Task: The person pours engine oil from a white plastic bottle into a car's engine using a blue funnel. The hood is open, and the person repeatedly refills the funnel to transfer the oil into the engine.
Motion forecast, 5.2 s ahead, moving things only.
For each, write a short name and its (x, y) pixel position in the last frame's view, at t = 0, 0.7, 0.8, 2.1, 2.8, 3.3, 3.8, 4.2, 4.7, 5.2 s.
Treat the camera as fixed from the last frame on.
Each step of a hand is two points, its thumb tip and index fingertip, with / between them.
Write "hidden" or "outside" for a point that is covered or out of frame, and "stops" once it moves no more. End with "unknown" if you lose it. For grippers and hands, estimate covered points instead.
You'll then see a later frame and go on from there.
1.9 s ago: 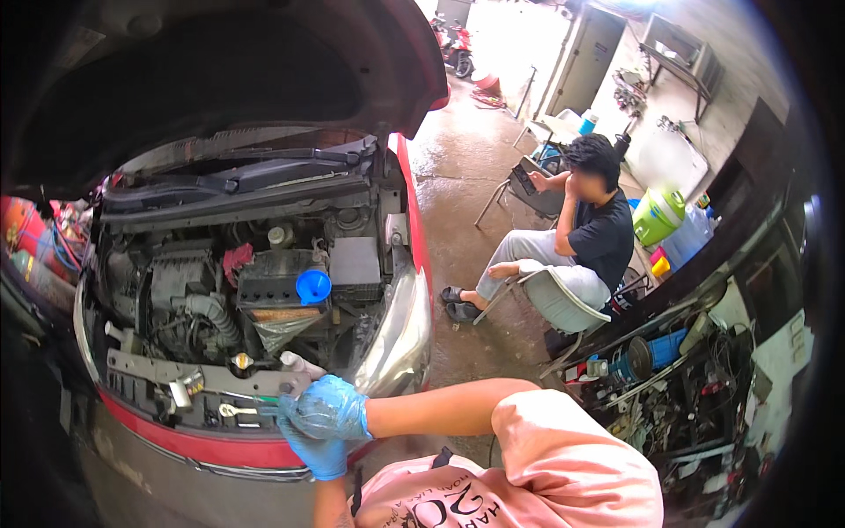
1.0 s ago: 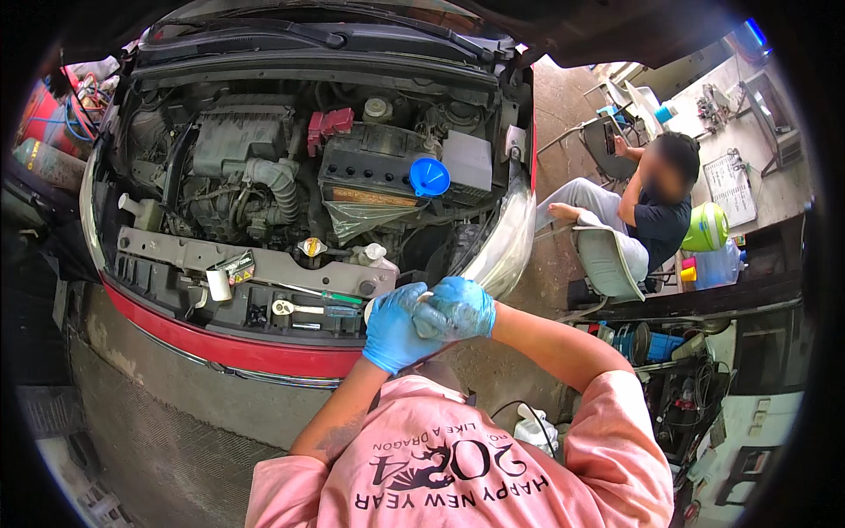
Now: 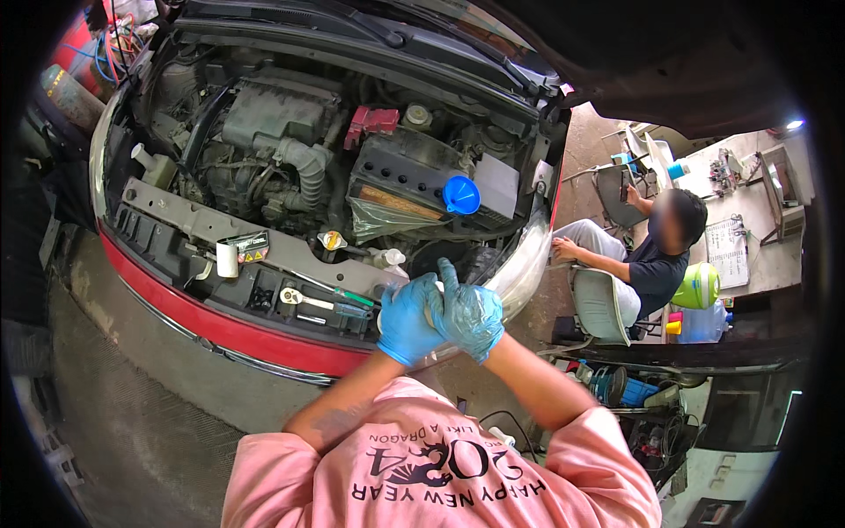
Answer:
white plastic bottle: (412, 318) (426, 337) (426, 336) (412, 338) (428, 312) (443, 287) (430, 255) (430, 237) (427, 225) (420, 219)
small black bottle cap: hidden (458, 335) (458, 335) (501, 208) (500, 181) stops
left hand: (455, 321)/(438, 279) (446, 360)/(453, 310) (446, 358)/(454, 309) (433, 355)/(406, 312) (444, 323)/(388, 285) (486, 291)/(418, 266) (462, 261)/(417, 224) (444, 252)/(424, 208) (448, 234)/(435, 209) (447, 228)/(438, 218)
right hand: (434, 295)/(445, 277) (438, 337)/(455, 328) (442, 337)/(458, 331) (496, 213)/(502, 207) (449, 341)/(445, 275) (440, 313)/(444, 267) (427, 297)/(440, 252) (485, 214)/(483, 200) (466, 197)/(459, 190) (467, 201)/(460, 183)

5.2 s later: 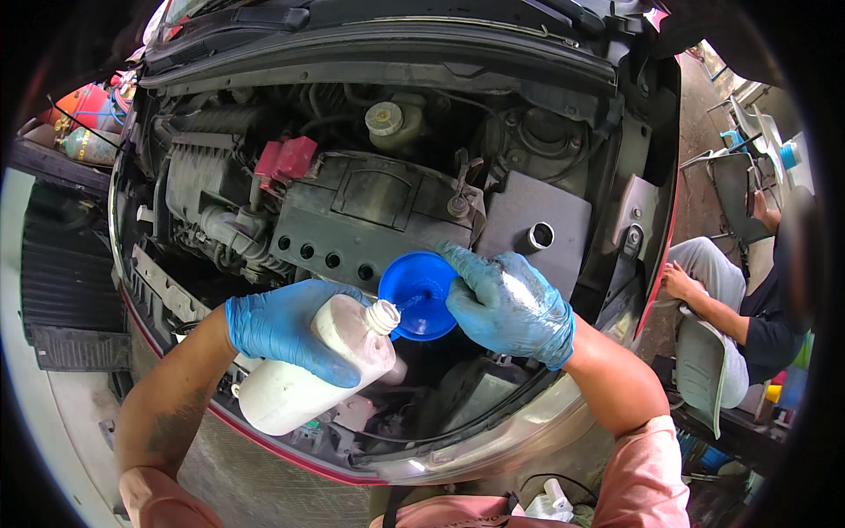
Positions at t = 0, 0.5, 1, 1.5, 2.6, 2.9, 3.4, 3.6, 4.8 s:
white plastic bottle: (316, 364) (317, 361) (311, 364) (308, 361) (308, 357) (306, 358) (308, 352) (310, 351) (256, 387)
blue plastic funnel: (421, 294) (423, 297) (426, 299) (426, 296) (424, 297) (424, 297) (424, 295) (424, 295) (441, 268)
left hand: (354, 390)/(384, 335) (356, 378)/(376, 338) (358, 378)/(376, 339) (355, 375)/(373, 341) (357, 373)/(370, 343) (356, 374)/(370, 343) (346, 382)/(369, 333) (345, 382)/(368, 327) (253, 413)/(219, 337)
right hand: (457, 292)/(447, 252) (465, 327)/(458, 236) (449, 348)/(412, 233) (437, 342)/(413, 230) (441, 337)/(416, 220) (435, 344)/(417, 221) (436, 343)/(419, 217) (436, 343)/(419, 217) (459, 327)/(469, 195)

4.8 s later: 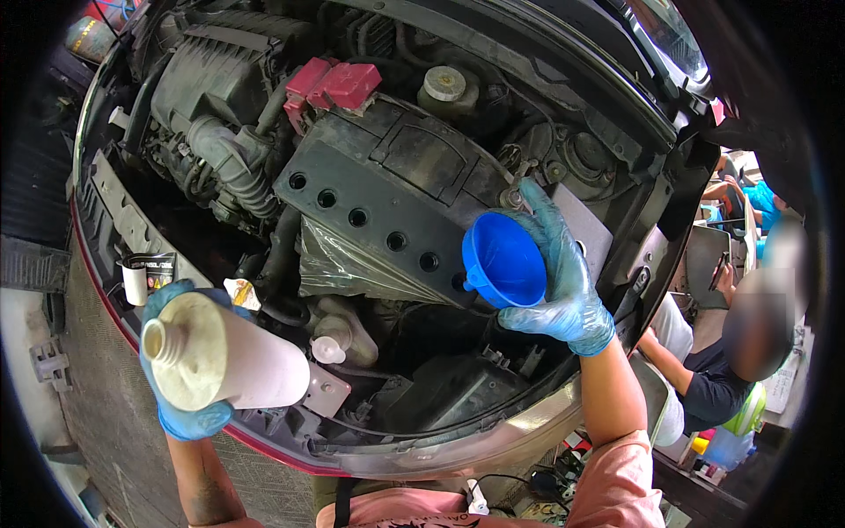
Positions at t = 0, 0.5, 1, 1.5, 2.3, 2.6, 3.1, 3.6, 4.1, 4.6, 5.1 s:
white plastic bottle: (227, 359) (209, 357) (200, 353) (203, 365) (214, 377) (216, 380) (213, 374) (215, 371) (223, 344) (326, 364) (324, 366)
blue plastic funnel: (503, 261) (505, 252) (507, 243) (503, 248) (513, 242) (515, 244) (550, 229) (543, 216) (461, 247) (433, 262) (431, 263)
left hand: (224, 396)/(183, 284) (189, 382)/(146, 307) (169, 377)/(136, 306) (179, 399)/(140, 336) (204, 414)/(161, 353) (206, 412)/(163, 355) (207, 403)/(158, 348) (243, 369)/(160, 337) (252, 362)/(169, 309) (327, 420)/(359, 301) (346, 377)/(387, 323)
right hand: (495, 326)/(519, 192) (500, 312)/(525, 185) (510, 288)/(524, 178) (511, 297)/(521, 180) (521, 279)/(532, 188) (522, 275)/(535, 188) (580, 253)/(571, 189) (560, 229)/(568, 184) (437, 302)/(498, 181) (424, 310)/(459, 189) (412, 310)/(458, 189)

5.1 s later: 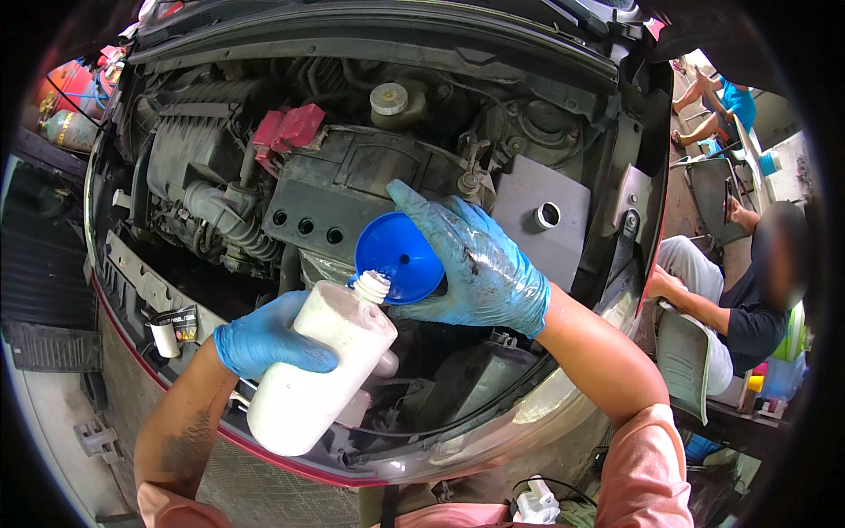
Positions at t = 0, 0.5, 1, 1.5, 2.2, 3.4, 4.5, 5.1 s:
white plastic bottle: (321, 366) (312, 364) (308, 363) (307, 363) (323, 352) (239, 400) (313, 367) (319, 360)
blue plastic funnel: (399, 257) (398, 258) (399, 258) (399, 257) (402, 250) (441, 220) (406, 258) (402, 256)
left hand: (335, 369)/(376, 322) (331, 353)/(378, 319) (329, 352)/(375, 320) (323, 351)/(361, 318) (343, 371)/(369, 306) (262, 418)/(189, 376) (314, 411)/(319, 324) (350, 358)/(378, 316)
right hand: (399, 306)/(399, 185) (397, 310)/(398, 185) (397, 306)/(399, 185) (398, 308)/(401, 183) (404, 306)/(408, 187) (431, 265)/(460, 159) (411, 316)/(411, 196) (403, 307)/(406, 186)

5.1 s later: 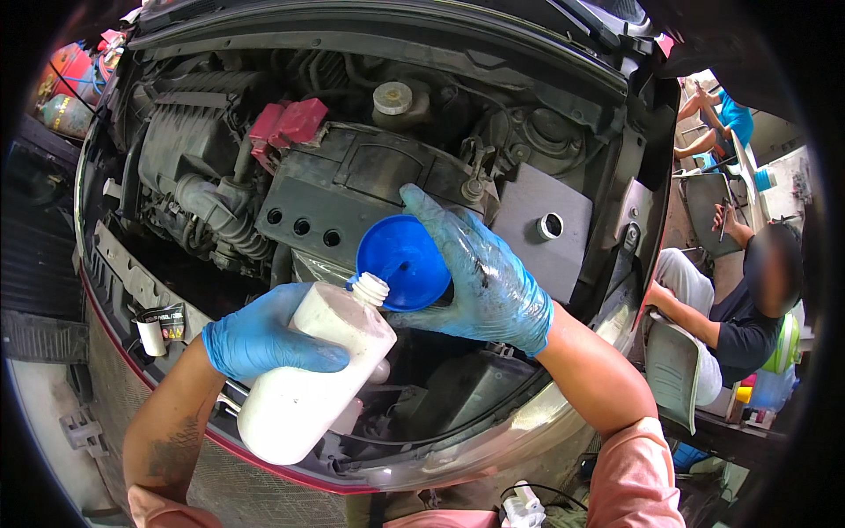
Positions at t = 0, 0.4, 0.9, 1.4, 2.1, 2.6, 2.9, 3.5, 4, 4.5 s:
white plastic bottle: (316, 370) (328, 351) (240, 397) (233, 414) (218, 429) (195, 407) (211, 406) (229, 413) (251, 391) (183, 405)
blue plastic funnel: (404, 263) (408, 252) (428, 228) (437, 223) (438, 214) (445, 210) (442, 212) (431, 230) (408, 264) (410, 261)
left hand: (349, 369)/(377, 324) (349, 375)/(351, 286) (249, 408)/(196, 351) (219, 431)/(188, 390) (206, 436)/(178, 399) (190, 430)/(162, 399) (207, 428)/(173, 396) (243, 415)/(193, 393) (308, 391)/(242, 365) (215, 399)/(168, 394)
right hand: (401, 314)/(412, 190) (404, 310)/(426, 183) (430, 282)/(460, 165) (446, 277)/(478, 164) (431, 269)/(464, 172) (418, 249)/(452, 176) (421, 242)/(454, 169) (425, 279)/(453, 167) (423, 312)/(434, 184) (469, 341)/(531, 206)

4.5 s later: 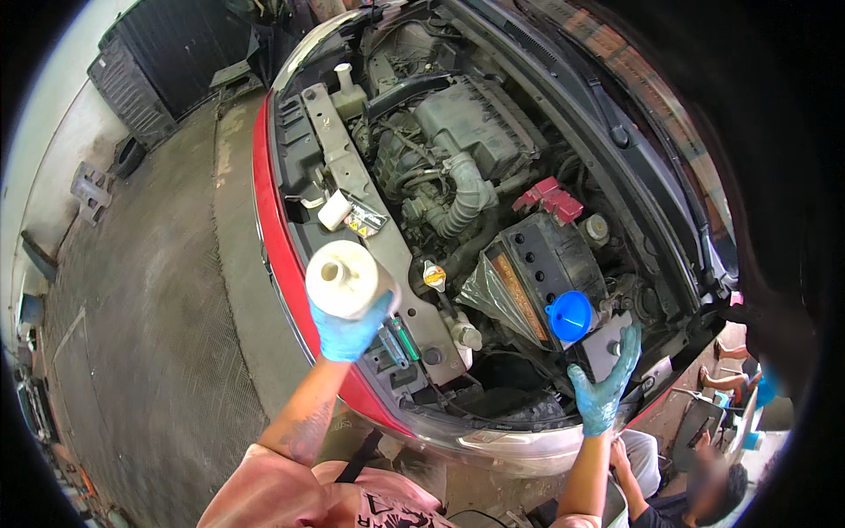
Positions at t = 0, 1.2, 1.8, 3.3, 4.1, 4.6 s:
white plastic bottle: (350, 281) (333, 229) (335, 232) (305, 236) (263, 226) (259, 238)
blue plastic funnel: (569, 317) (569, 317) (569, 317) (564, 311) (607, 389) (606, 406)
left hand: (389, 299)/(341, 263) (359, 252)/(330, 214) (350, 257)/(323, 213) (337, 247)/(294, 221) (287, 232)/(260, 216) (280, 244)/(257, 233)
right hand: (565, 371)/(629, 330) (449, 410)/(492, 387) (501, 432)/(456, 405) (539, 325)/(582, 278) (572, 415)/(631, 368) (637, 399)/(619, 385)

